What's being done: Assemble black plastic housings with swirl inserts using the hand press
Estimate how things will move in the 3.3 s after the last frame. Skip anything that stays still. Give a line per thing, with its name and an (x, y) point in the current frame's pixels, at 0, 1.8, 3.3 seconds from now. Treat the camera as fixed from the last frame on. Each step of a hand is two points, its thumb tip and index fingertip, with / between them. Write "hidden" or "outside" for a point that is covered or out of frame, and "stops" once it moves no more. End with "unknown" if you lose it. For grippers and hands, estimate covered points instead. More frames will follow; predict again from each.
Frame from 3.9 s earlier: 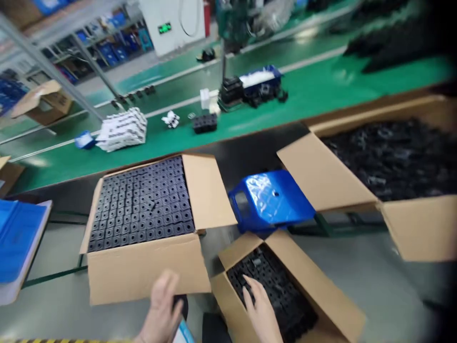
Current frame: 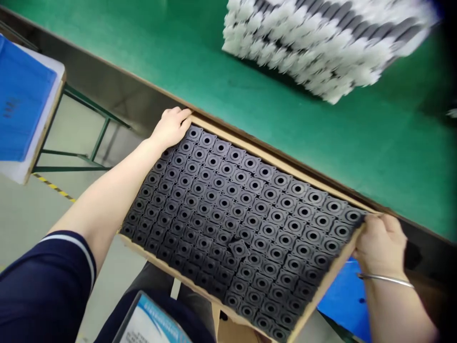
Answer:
cardboard box of black plastic housings: (239, 229) (230, 222) (244, 261)
left hand: (190, 119)/(193, 114) (196, 109)/(190, 117) (184, 121)/(184, 115)
right hand: (365, 217)/(366, 225) (374, 211)/(362, 201) (409, 249)/(395, 226)

